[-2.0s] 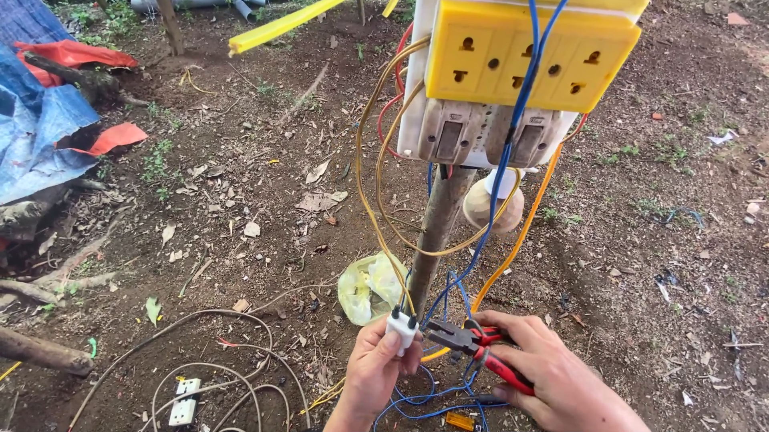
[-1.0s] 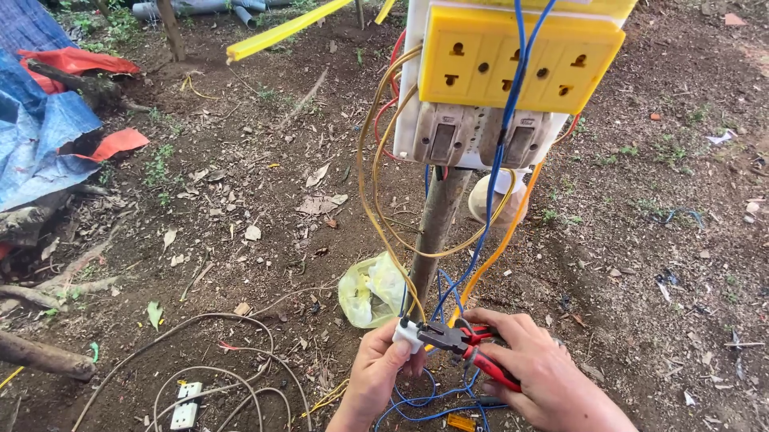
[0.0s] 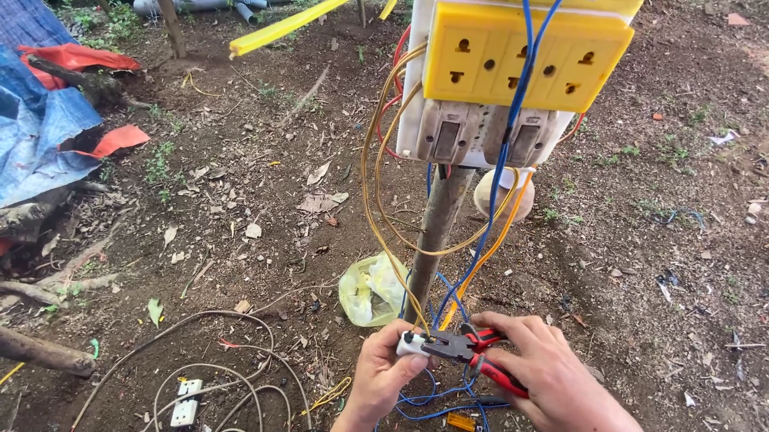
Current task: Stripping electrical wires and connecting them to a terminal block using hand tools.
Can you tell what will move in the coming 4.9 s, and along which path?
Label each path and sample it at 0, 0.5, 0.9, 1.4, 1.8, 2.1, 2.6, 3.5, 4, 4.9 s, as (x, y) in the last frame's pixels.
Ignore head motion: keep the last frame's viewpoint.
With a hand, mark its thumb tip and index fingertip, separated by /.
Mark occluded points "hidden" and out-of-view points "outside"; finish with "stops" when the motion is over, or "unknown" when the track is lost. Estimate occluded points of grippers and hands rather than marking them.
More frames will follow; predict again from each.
red-handled combination pliers: (472, 353) (471, 362) (466, 364) (467, 364) (461, 359) (467, 353) (471, 348) (457, 342) (460, 352) (502, 346)
white two-pin plug with orange cord: (411, 344) (400, 353) (396, 355) (399, 351) (389, 343) (396, 345) (406, 346) (369, 353) (392, 353) (406, 340)
yellow-brown twin wire: (364, 192) (366, 196) (370, 195) (374, 193) (350, 192) (343, 192) (349, 191) (340, 207) (362, 202) (355, 199)
left hand: (427, 358)/(425, 345) (408, 361)/(409, 364) (406, 365)/(402, 366) (407, 360)/(406, 364) (398, 347)/(395, 354) (408, 349)/(409, 351) (422, 349)/(421, 326) (365, 361)/(360, 324) (385, 359)/(390, 325) (407, 351)/(408, 338)
right hand: (485, 382)/(477, 365) (485, 381)/(467, 366) (481, 381)/(472, 367) (487, 379)/(478, 365) (481, 383)/(466, 366) (473, 381)/(471, 368) (488, 372)/(479, 359) (470, 367)/(465, 350) (470, 375)/(463, 360) (509, 369)/(499, 365)

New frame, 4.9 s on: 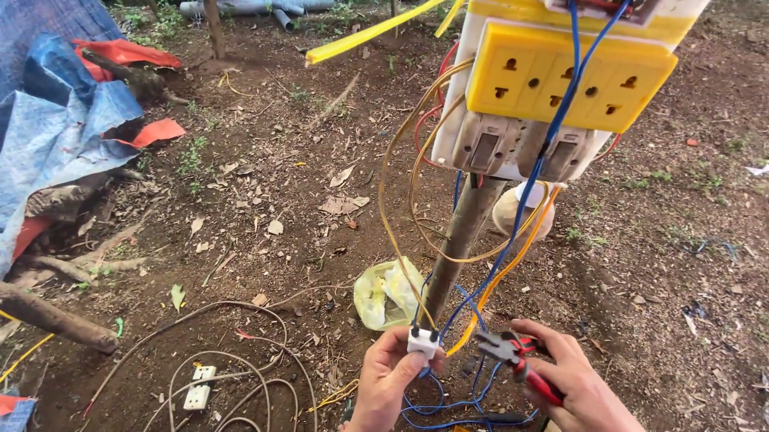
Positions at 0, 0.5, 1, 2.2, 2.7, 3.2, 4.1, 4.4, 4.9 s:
red-handled combination pliers: (518, 359) (506, 355) (479, 367) (479, 367) (477, 366) (476, 366) (491, 368) (490, 368) (483, 368)
white two-pin plug with orange cord: (422, 343) (421, 342) (419, 334) (434, 335) (434, 335) (439, 340) (436, 337) (443, 337) (445, 342)
yellow-brown twin wire: (382, 202) (369, 194) (364, 193) (363, 196) (361, 196) (374, 199) (383, 198) (392, 196) (401, 194)
left hand: (423, 354)/(424, 342) (419, 351)/(425, 341) (416, 342)/(427, 321) (440, 353)/(444, 343) (438, 353)/(443, 342) (446, 358)/(441, 332) (436, 350)/(432, 318) (438, 345)/(435, 317) (435, 343)/(440, 321)
right hand: (524, 383)/(513, 378) (487, 369)/(480, 346) (464, 382)/(456, 362) (459, 387)/(458, 381) (455, 388)/(454, 383) (456, 388)/(453, 383) (479, 386)/(489, 380) (488, 393)/(499, 381) (486, 391)/(486, 374)

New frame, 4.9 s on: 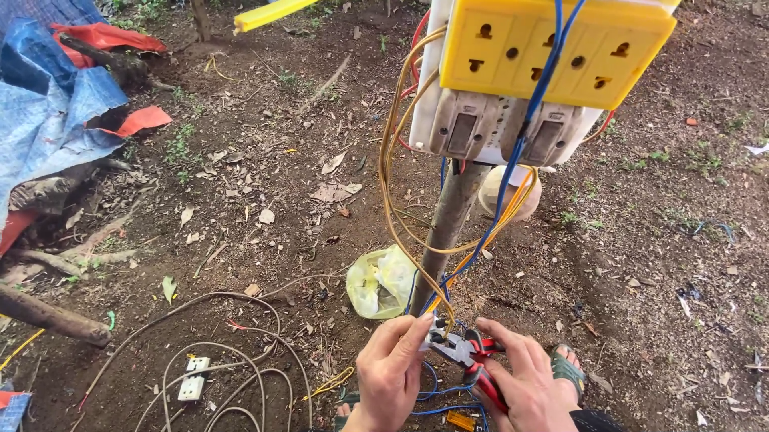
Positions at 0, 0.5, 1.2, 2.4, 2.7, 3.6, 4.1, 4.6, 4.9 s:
white two-pin plug with orange cord: (430, 336) (424, 329) (418, 328) (442, 349) (443, 353) stops
yellow-brown twin wire: (383, 182) (377, 183) (361, 183) (382, 188) (387, 190) stops
left hand: (420, 337)/(425, 315) (414, 338)/(419, 310) (421, 340)/(416, 309) (439, 361)/(440, 335) (433, 352)/(438, 334) (433, 350)/(444, 345) (437, 350)/(438, 335) (432, 347)/(436, 338) (437, 350)/(442, 336)
right hand: (475, 383)/(475, 365) (465, 384)/(467, 374) (475, 383)/(479, 370) (449, 367)/(450, 349) (448, 371)/(450, 351) (448, 372)/(451, 355) stops

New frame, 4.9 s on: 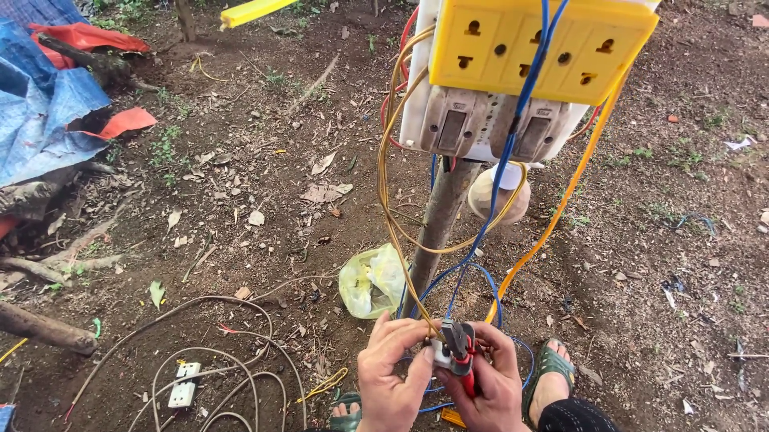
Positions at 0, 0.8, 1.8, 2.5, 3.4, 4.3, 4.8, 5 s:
red-handled combination pliers: (461, 358) (465, 357) (465, 356) (466, 355) (469, 350) (452, 367) (467, 355) (479, 352)
left hand: (431, 348)/(435, 333) (424, 345)/(441, 336) (424, 345)/(440, 337) (423, 344)/(439, 338) (417, 339)/(433, 329) (425, 343)/(422, 343) (433, 345)/(439, 336) (423, 334)/(432, 327)

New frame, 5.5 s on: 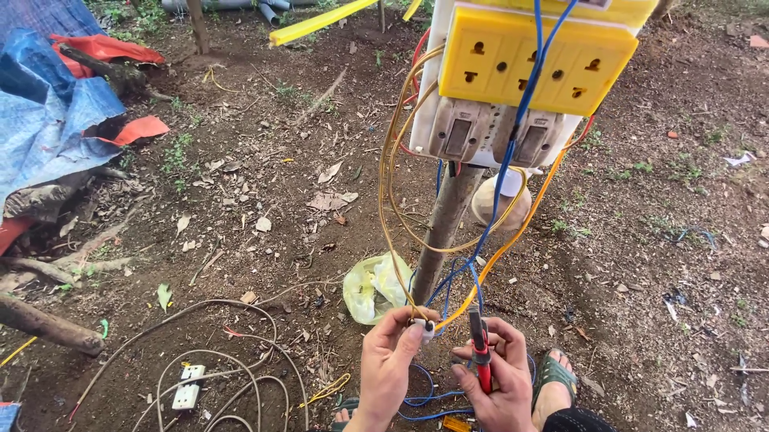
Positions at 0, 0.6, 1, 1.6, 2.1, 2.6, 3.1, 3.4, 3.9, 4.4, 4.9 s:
red-handled combination pliers: (481, 352) (481, 345) (473, 342) (478, 347) (477, 349) (474, 350) (455, 357) (424, 368) (424, 373) (423, 379) (421, 371)
white two-pin plug with orange cord: (423, 329) (417, 299) (413, 309) (422, 300) (435, 276) stops
yellow-brown twin wire: (381, 190) (390, 181) (393, 176) (396, 176) (392, 166) stops
left hand: (422, 325)/(430, 313) (404, 269)/(407, 261) (405, 278)/(409, 268) (417, 285)/(414, 267) (335, 287)/(399, 245) (336, 295)/(400, 245) (357, 336)/(388, 275) (346, 339)/(372, 276) (365, 353)/(378, 278) (380, 353)/(381, 281) (367, 344)/(380, 279)
right hand: (455, 367)/(458, 349) (456, 362)/(458, 345) (449, 357)/(451, 342) (454, 363)/(456, 347) (454, 366)/(456, 349) (453, 367)/(454, 351) (442, 377)/(439, 365) (423, 388)/(428, 376) (426, 389)/(440, 388) (441, 391)/(446, 390) (429, 388)/(443, 383)

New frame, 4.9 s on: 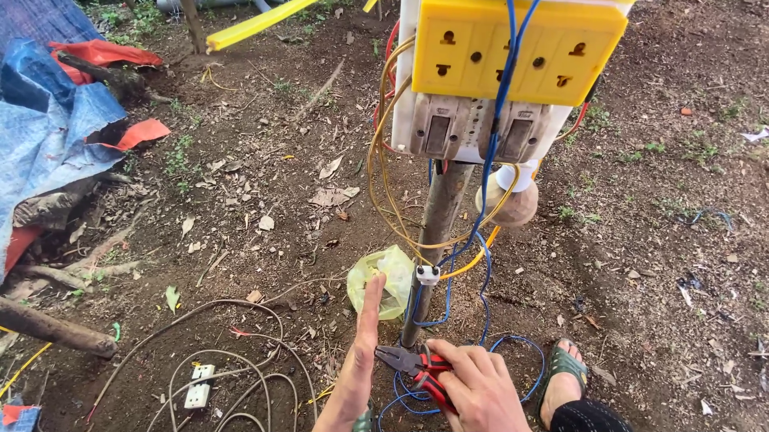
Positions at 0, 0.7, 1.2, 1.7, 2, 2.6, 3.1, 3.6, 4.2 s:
red-handled combination pliers: (422, 370) (424, 373) (453, 342) (441, 343) (441, 339) (452, 336) (502, 328) (517, 338) (505, 339)
white two-pin plug with orange cord: (428, 274) (428, 274) (428, 274) (428, 274) (428, 274) (428, 274) (438, 281) (448, 332) (443, 337)
yellow-brown twin wire: (369, 164) (369, 164) (369, 164) (369, 164) (369, 164) (369, 164) (371, 163) (385, 172) (381, 180)
left hand: (358, 350)/(374, 279) (355, 324)/(377, 269) (410, 338)/(415, 283) (426, 349)/(407, 290) (400, 331)/(411, 289) (398, 292)/(403, 266) (436, 286)/(429, 274) (449, 340)/(453, 320) (447, 346)/(449, 327)
right hand: (429, 387)/(444, 382) (445, 389)/(450, 382) (437, 359)/(434, 348) (431, 353)/(439, 362) (439, 354)/(435, 349) (438, 356)/(443, 360) (478, 345)/(477, 338) (488, 351)/(484, 341) (479, 355)/(475, 354)

